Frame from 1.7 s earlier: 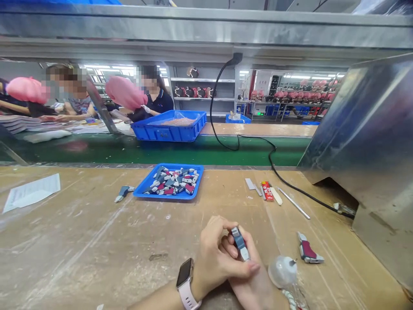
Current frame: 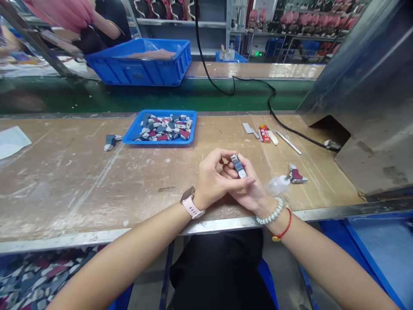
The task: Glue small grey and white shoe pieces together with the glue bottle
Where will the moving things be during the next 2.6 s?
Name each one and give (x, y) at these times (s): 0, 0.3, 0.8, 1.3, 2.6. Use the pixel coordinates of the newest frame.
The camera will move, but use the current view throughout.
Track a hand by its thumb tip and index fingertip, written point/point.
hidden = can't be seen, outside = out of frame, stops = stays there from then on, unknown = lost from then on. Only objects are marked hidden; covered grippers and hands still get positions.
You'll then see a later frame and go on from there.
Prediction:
left hand: (257, 181)/(237, 158) (257, 185)/(237, 161) (257, 191)/(237, 162) (256, 191)/(237, 163) (258, 197)/(241, 162)
right hand: (234, 154)/(235, 170) (236, 157)/(234, 173) (238, 158)/(233, 175) (237, 157)/(233, 176) (255, 154)/(227, 173)

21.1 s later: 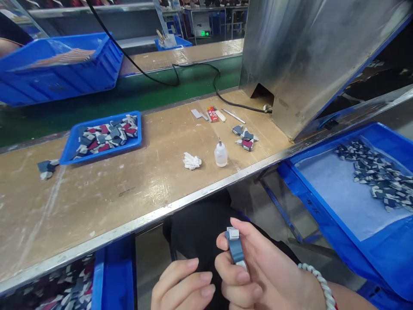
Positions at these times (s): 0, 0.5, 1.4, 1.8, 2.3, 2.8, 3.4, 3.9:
grey, white and maroon shoe piece: (236, 247) (236, 231) (224, 231) (217, 233) (221, 239) (225, 226) (190, 186) (189, 183)
translucent plastic glue bottle: (221, 155) (221, 155) (221, 155) (221, 155) (221, 155) (221, 155) (219, 158) (231, 156)
right hand: (226, 224)/(235, 257) (230, 217)/(237, 239) (224, 213)/(216, 238) (217, 254)/(211, 227) (224, 245)/(214, 232) (228, 233)/(218, 216) (216, 162)/(222, 145) (221, 162)/(229, 150)

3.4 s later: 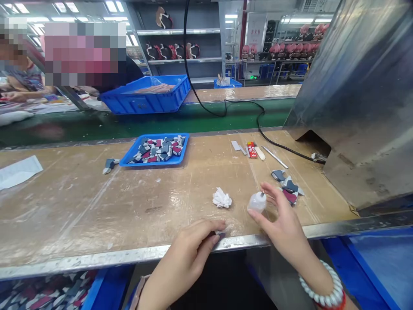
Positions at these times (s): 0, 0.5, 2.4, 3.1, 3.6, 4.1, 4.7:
grey, white and maroon shoe piece: (219, 232) (217, 225) (219, 228) (219, 227) (218, 227) (221, 222) (222, 220)
translucent plastic glue bottle: (257, 204) (270, 206) hidden hidden (267, 221) (265, 229) (262, 227)
left hand: (216, 236)/(228, 231) (209, 234)/(214, 229) (212, 235)/(220, 236) (209, 235)/(220, 237) (211, 241)/(218, 239) (220, 228)/(223, 224) (218, 227)/(219, 228)
right hand: (254, 211)/(263, 189) (258, 211)/(270, 198) unknown

